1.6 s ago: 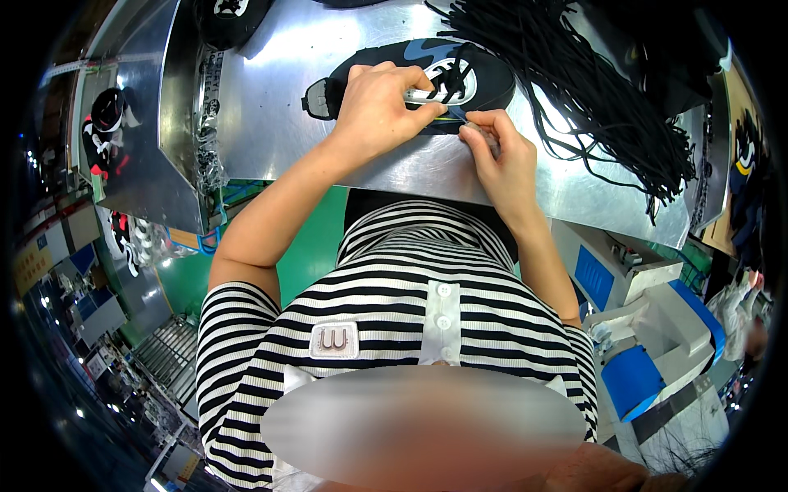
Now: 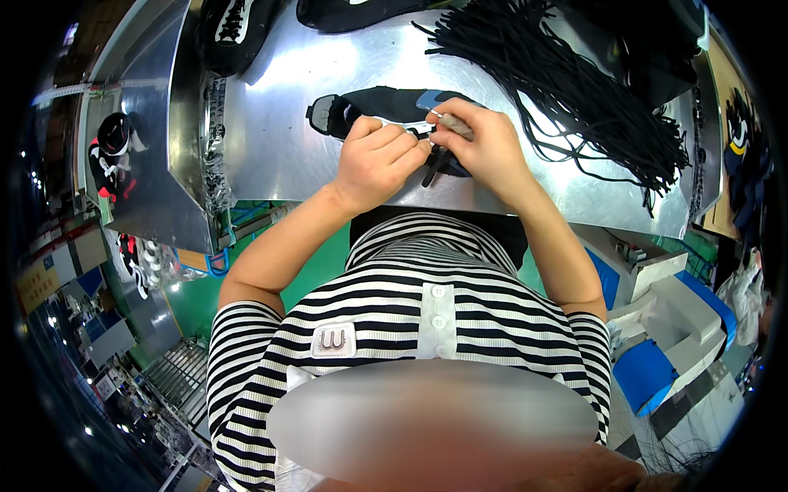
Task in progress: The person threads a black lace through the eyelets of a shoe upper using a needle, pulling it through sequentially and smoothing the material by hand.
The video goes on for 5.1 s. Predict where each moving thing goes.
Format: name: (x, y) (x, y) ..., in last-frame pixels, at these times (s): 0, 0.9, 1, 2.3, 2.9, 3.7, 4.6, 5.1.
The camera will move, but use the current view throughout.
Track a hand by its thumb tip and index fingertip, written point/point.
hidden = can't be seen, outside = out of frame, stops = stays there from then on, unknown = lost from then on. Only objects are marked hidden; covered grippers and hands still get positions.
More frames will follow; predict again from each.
black and blue shoe upper: (406, 123) (405, 128) (403, 125) (406, 118) (417, 130) (423, 125) (444, 107) (437, 113)
lacing needle with handle: (452, 123) (479, 107) (477, 113) (464, 118) (477, 104) (447, 132) (440, 209) (479, 160)
black shoelace: (431, 160) (417, 126) (417, 122) (436, 126) (433, 135) (434, 123) (441, 113) (449, 116)
left hand: (418, 151)/(422, 147) (404, 92)/(406, 86) (402, 91)/(399, 80) (419, 116)/(417, 98) (408, 123)/(416, 97) (426, 125)/(433, 99) (416, 65)/(424, 55) (422, 139)/(422, 106)
right hand: (437, 129)/(439, 112) (455, 122)/(452, 117) (461, 129)/(457, 125) (445, 118)/(453, 102) (462, 108)/(465, 96) (446, 136)/(434, 116) (433, 197)/(420, 186) (453, 159)/(456, 153)

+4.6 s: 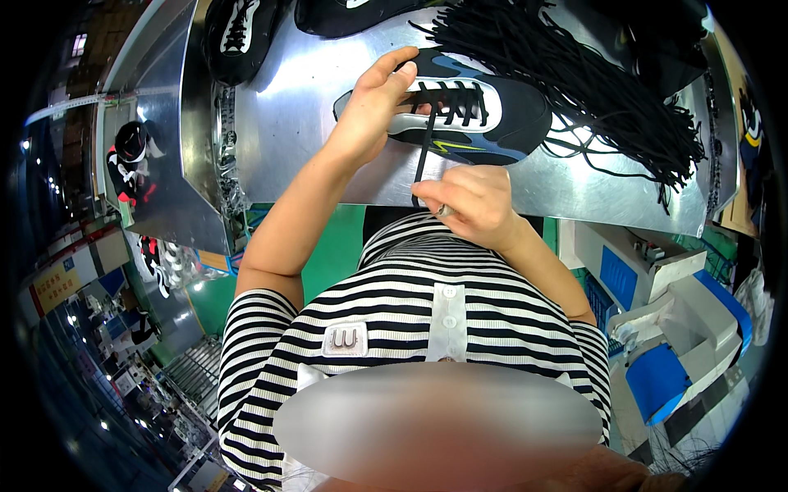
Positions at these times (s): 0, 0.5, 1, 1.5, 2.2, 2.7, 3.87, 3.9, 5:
black and blue shoe upper: (446, 106) (438, 113) (433, 114) (431, 115) (436, 135) (430, 138) (430, 115) (426, 111) (413, 108)
lacing needle with handle: (442, 210) (485, 159) (476, 130) (481, 151) (513, 102) (508, 95) (509, 67) (509, 64) (551, 104)
black shoelace: (441, 113) (453, 115) (449, 106) (454, 111) (469, 135) (459, 133) (446, 125) (440, 128) (445, 104)
left hand: (414, 65)/(424, 55) (425, 139)/(423, 106) (436, 139)/(430, 118) (444, 141)/(434, 118) (442, 165)/(447, 147) (429, 163)/(422, 142) (416, 82)/(435, 79) (411, 80)/(433, 77) (362, 78)/(391, 70)
right hand: (435, 198)/(420, 188) (458, 158)/(462, 153) (445, 125)/(450, 123) (461, 147)/(471, 146) (496, 104)/(493, 98) (486, 92)/(491, 86) (482, 78)/(496, 63) (490, 71)/(504, 56) (522, 85)/(527, 82)

